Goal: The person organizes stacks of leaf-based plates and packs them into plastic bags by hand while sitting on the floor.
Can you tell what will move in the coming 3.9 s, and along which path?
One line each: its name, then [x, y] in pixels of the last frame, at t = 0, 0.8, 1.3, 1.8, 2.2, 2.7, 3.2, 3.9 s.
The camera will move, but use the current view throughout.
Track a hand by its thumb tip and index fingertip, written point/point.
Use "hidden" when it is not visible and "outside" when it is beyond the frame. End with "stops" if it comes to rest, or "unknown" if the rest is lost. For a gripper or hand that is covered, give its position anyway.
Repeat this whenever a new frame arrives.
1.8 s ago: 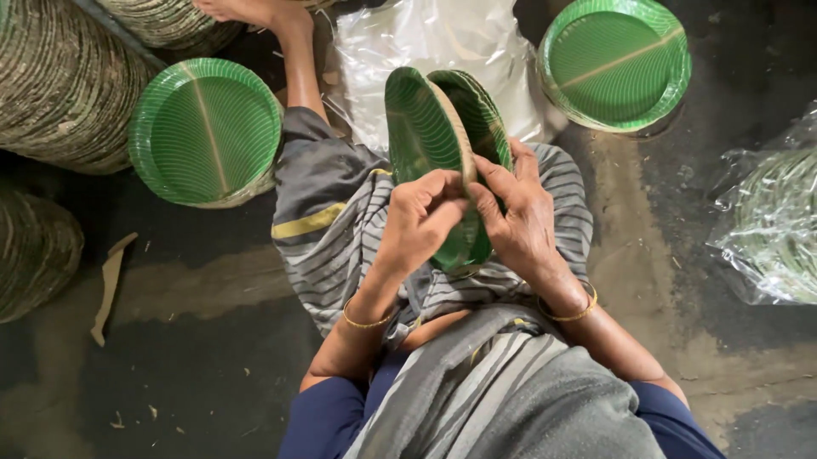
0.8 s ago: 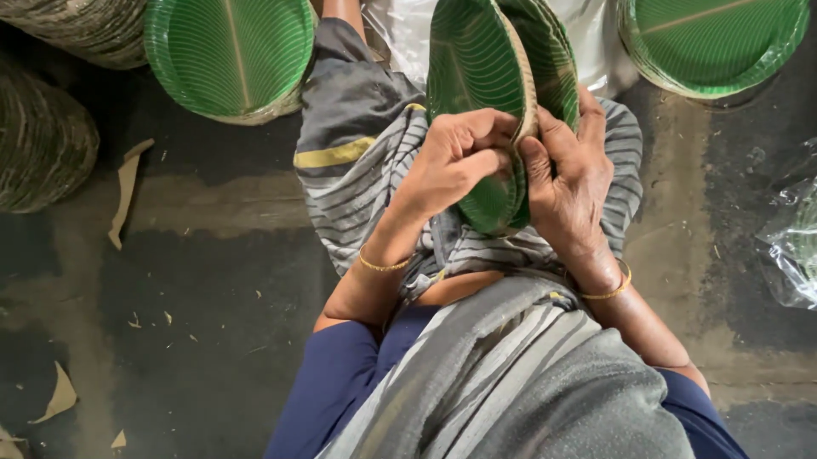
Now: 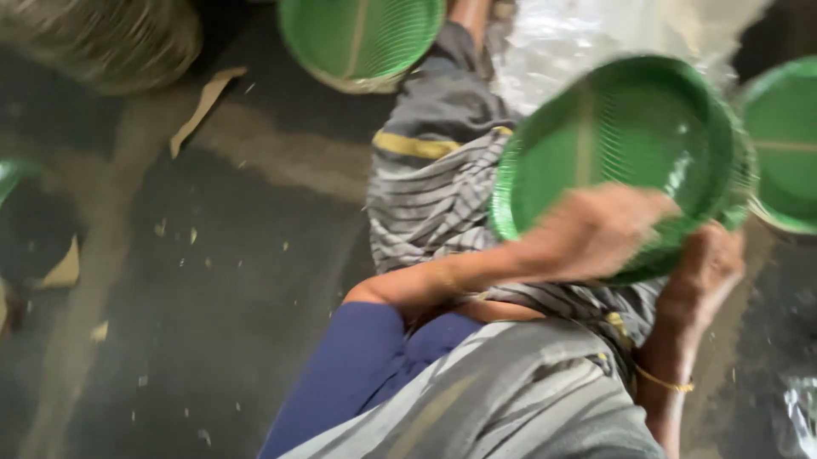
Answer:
stack of green leaf-pattern plates: [625, 168] [636, 195] [643, 191] [646, 180] [734, 186] [682, 168] [633, 167] [663, 171]
few green plates with tan backs: [361, 19] [372, 31] [368, 39] [366, 6] [665, 148] [603, 148] [477, 107] [594, 137]
left hand: [636, 233]/[660, 209] [345, 42]/[348, 42] [365, 39]/[374, 30] outside/[374, 5] [646, 217]/[673, 179] [623, 219]/[647, 194] [470, 129]/[479, 96] [617, 228]/[641, 196]
right hand: [693, 236]/[682, 253] [653, 278]/[672, 248] [667, 274]/[686, 247] [674, 257]/[697, 224] [693, 215]/[702, 189] [665, 216]/[673, 185] [652, 220]/[669, 190] [643, 209]/[655, 187]

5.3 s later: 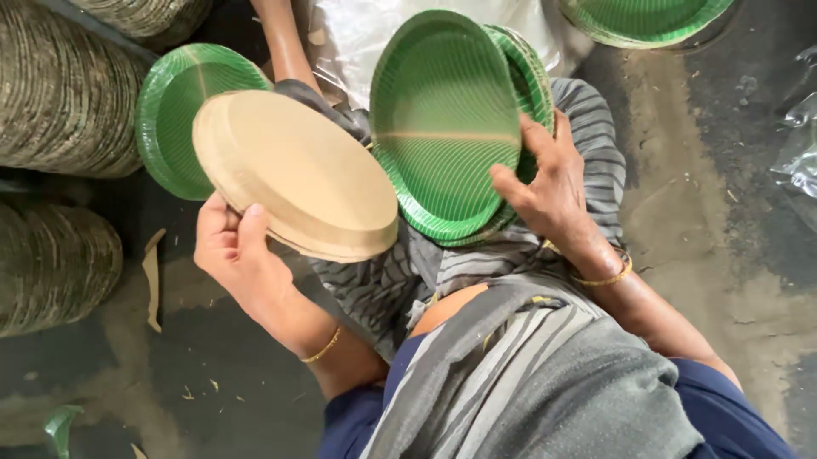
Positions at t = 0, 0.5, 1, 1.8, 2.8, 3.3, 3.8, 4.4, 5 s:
stack of green leaf-pattern plates: [460, 130] [451, 117] [426, 123] [488, 123] [602, 138] [599, 136] stops
few green plates with tan backs: [296, 175] [416, 111] hidden hidden hidden hidden hidden hidden hidden
clear plastic bag: hidden hidden hidden hidden hidden [426, 44] [510, 153] [532, 153] [538, 113]
left hand: [266, 205]/[250, 178] [484, 175]/[464, 120] [460, 179]/[456, 142] [516, 216]/[504, 147] [518, 131]/[503, 124] [382, 71]/[384, 62] [543, 196]/[551, 171] [452, 147]/[436, 117] [482, 87]/[486, 48]
right hand: [503, 163]/[507, 114] [492, 148]/[484, 106] [482, 157]/[482, 85] [547, 150]/[587, 79] [516, 151]/[544, 90] [509, 151]/[542, 85] [626, 113]/[527, 96] [575, 167]/[574, 131] [534, 189]/[537, 156]

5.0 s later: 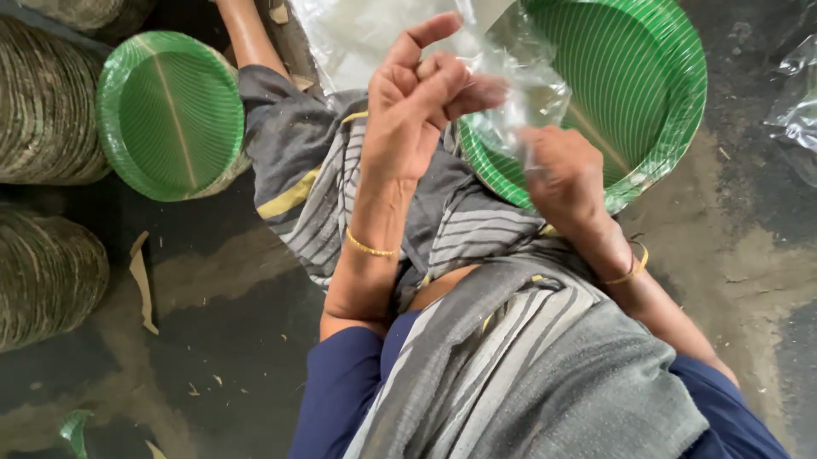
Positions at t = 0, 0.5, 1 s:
clear plastic bag: [508, 89] [587, 90] [571, 74]
left hand: [444, 65]/[447, 23] [464, 83]/[458, 71] [403, 102]/[397, 89]
right hand: [510, 170]/[513, 135] [685, 83]/[634, 82] [643, 128]/[660, 82]

